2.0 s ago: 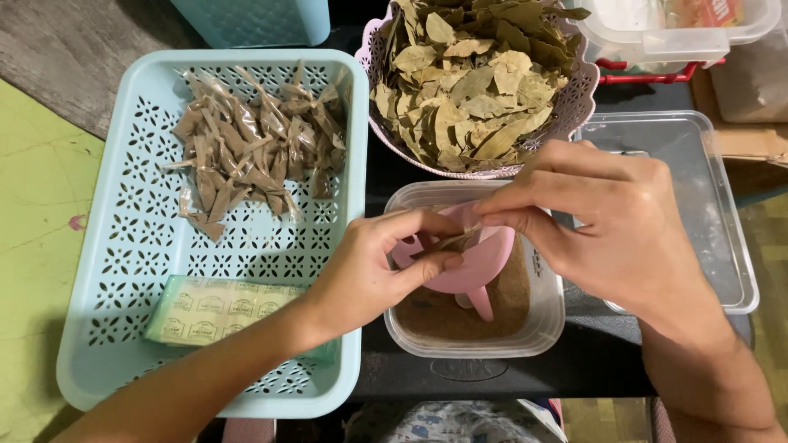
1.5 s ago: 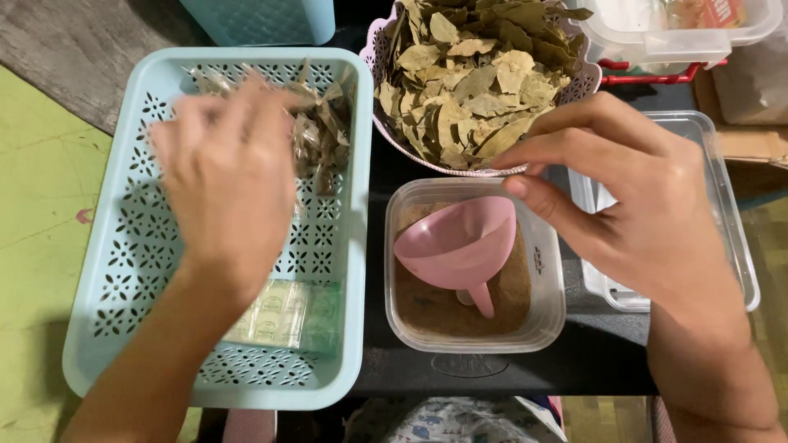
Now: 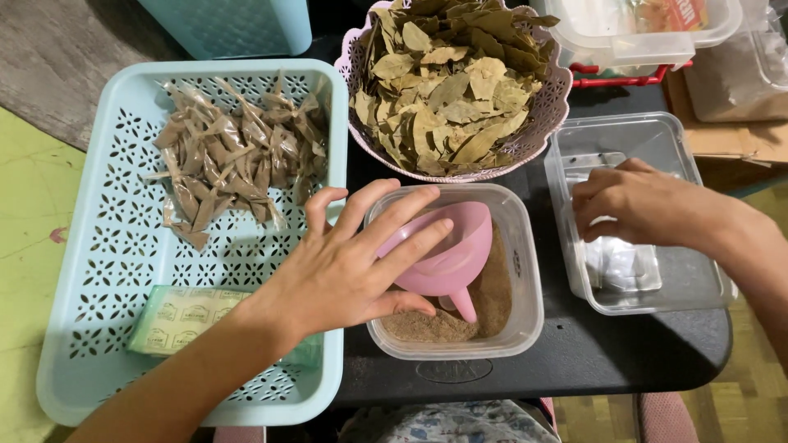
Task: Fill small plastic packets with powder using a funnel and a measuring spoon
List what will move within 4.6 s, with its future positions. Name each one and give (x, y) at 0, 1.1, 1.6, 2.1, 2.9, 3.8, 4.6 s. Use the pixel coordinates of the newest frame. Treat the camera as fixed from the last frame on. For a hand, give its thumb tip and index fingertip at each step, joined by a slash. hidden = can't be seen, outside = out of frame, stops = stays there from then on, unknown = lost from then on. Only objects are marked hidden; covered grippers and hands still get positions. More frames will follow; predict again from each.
small clear plastic packet: hidden (507, 250) (432, 262) (450, 234) (431, 284) (426, 266) (418, 264)
left hand: (433, 310)/(443, 222) (433, 312)/(444, 227) (424, 283)/(412, 277) (410, 273)/(407, 266) (432, 294)/(435, 289) (432, 295)/(439, 277) (431, 294)/(428, 277)
right hand: (589, 247)/(585, 241) (519, 252)/(522, 252) (427, 271)/(433, 258) (488, 206)/(500, 191) (422, 273)/(439, 271) (438, 254)/(420, 219) (431, 255)/(440, 257)

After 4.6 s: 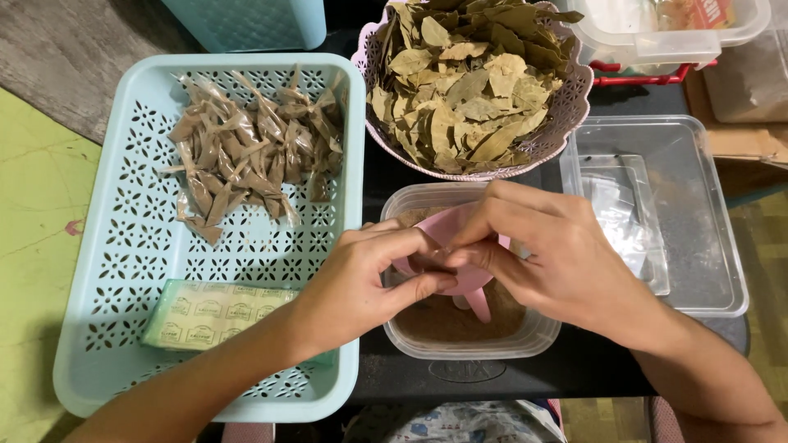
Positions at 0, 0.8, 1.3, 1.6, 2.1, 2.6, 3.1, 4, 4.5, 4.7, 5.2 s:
pink plastic funnel: (456, 246) (456, 246) (456, 246) (456, 246) (458, 244) (516, 157) (519, 141) (558, 123) (550, 132) stops
small clear plastic packet: (437, 258) (439, 242) (435, 239) (439, 246) (458, 390) (453, 284) (444, 259) (440, 251) stops
left hand: (449, 289)/(446, 272) (445, 280)/(447, 263) (441, 264)/(445, 243) (442, 270)/(449, 255) (440, 404)/(451, 394) (462, 319)/(464, 308) (454, 276)/(449, 270) (451, 268)/(434, 266) stops
right hand: (452, 249)/(461, 251) (453, 245)/(466, 232) (459, 244)/(444, 232) (463, 247)/(447, 233) (525, 249)/(522, 253) (515, 213)/(518, 196) (528, 187)/(537, 176) (628, 107)/(637, 112) (610, 118)/(618, 110) (615, 120)/(625, 112) (610, 129)/(620, 115)

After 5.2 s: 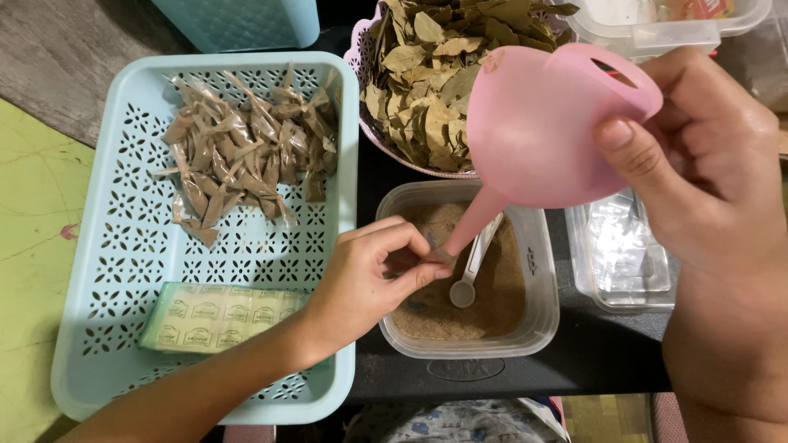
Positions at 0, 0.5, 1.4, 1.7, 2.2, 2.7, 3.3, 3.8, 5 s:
pink plastic funnel: (547, 130) (535, 135) (526, 138) (436, 145) (356, 240) stops
white measuring spoon: (474, 262) (474, 262) (474, 262) (474, 262) (474, 262) (467, 284) (451, 306) (475, 252) (345, 226)
small clear plastic packet: (436, 251) (428, 251) (401, 240) (305, 228) hidden hidden hidden hidden hidden
left hand: (451, 271)/(432, 269) (446, 268)/(435, 254) (423, 244)/(428, 226) (326, 243)/(323, 209) (300, 268)/(294, 256) (308, 273)/(303, 251) (301, 266)/(300, 272) (302, 255)/(301, 277) (302, 276)/(318, 258)
right hand: (606, 126)/(617, 111) (585, 136)/(602, 129) (557, 145)/(572, 125) (484, 227)/(483, 208) (429, 269)/(420, 270) (481, 260)/(477, 255) (479, 291)/(453, 293) (505, 236)/(484, 232) (379, 223)/(360, 215)

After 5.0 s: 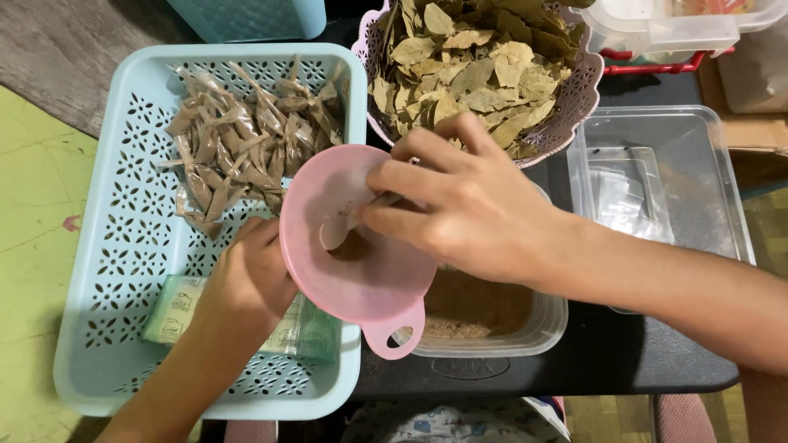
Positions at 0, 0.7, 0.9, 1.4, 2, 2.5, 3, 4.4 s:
white measuring spoon: (348, 221) (458, 257) (460, 278) (480, 283) (487, 201) (347, 223) (484, 154) (499, 226)
left hand: (304, 271)/(320, 254) (315, 252)/(319, 263) (304, 255)/(306, 279) (314, 252)/(303, 285) (304, 266)/(310, 263) (311, 278)/(316, 255) (303, 259)/(294, 286) (326, 257)/(292, 287)
right hand: (383, 219)/(364, 211) (495, 258)/(464, 243) (500, 261)/(466, 265) (533, 253)/(477, 276) (526, 195)/(494, 192) (405, 202)/(377, 198) (534, 152)/(509, 141) (533, 213)/(500, 213)

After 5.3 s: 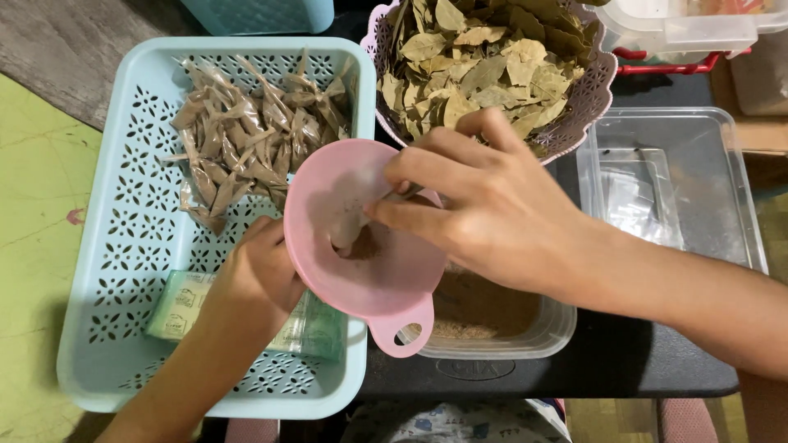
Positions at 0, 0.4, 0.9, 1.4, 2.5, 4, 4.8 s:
white measuring spoon: (359, 219) (384, 243) (388, 236) (395, 205) (366, 216) (386, 241) (374, 259)
left hand: (319, 273)/(308, 272) (313, 263)/(305, 272) (299, 272)/(303, 274) (307, 270)/(308, 260) (305, 273)/(313, 255) (308, 279)/(306, 263) (300, 272)/(314, 258)
right hand: (392, 214)/(378, 203) (431, 256)/(399, 235) (438, 247)/(405, 229) (443, 228)/(415, 202) (423, 232)/(387, 208) (459, 228)/(400, 237) (441, 249)/(387, 250)

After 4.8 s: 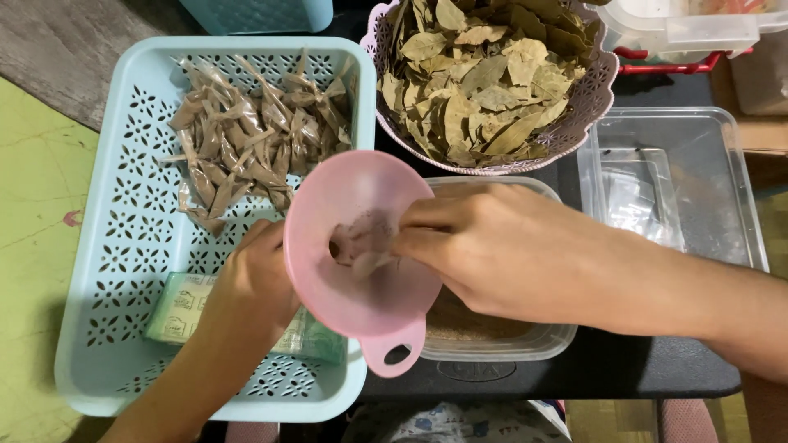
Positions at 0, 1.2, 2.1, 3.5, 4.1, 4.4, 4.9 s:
pink plastic funnel: (362, 246) (367, 223) (375, 140) (354, 174) (355, 177) (340, 167) (369, 185)
white measuring spoon: (376, 261) (499, 218) (468, 260) (461, 262) (447, 263) (437, 242) (466, 260)
left hand: (300, 273)/(314, 259) (306, 266)/(301, 268) (374, 273)/(377, 225) (356, 239)/(404, 228) (369, 259)/(405, 234) (425, 247)/(402, 192) (338, 232)/(397, 228)
right hand: (443, 251)/(389, 252) (559, 224)/(518, 220) (439, 282)/(422, 204) (462, 260)/(443, 175) (425, 266)/(439, 207) (439, 250)/(431, 187) (444, 276)/(435, 234)

